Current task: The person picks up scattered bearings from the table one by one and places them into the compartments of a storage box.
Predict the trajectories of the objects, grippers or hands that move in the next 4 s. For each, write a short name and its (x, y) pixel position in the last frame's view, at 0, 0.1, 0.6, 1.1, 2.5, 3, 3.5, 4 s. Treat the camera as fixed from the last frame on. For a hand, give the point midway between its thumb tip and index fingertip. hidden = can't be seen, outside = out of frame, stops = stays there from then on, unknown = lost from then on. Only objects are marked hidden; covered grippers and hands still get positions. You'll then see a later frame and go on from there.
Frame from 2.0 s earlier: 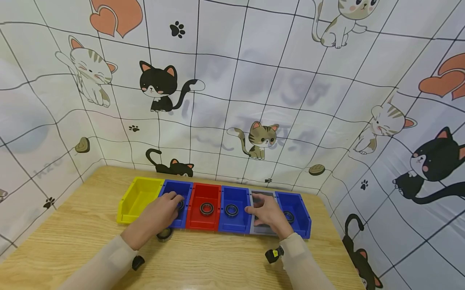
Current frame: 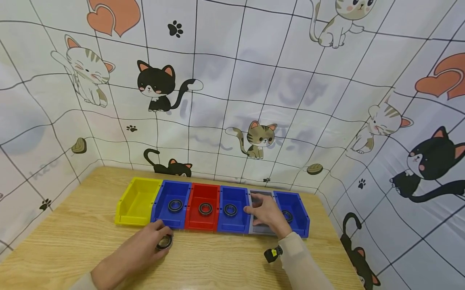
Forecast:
black ring bearing: (164, 242) (164, 242) (165, 241) (165, 238) (144, 198) (141, 198) (146, 199) (147, 200)
left hand: (175, 246) (175, 246) (175, 245) (175, 243) (152, 199) stops

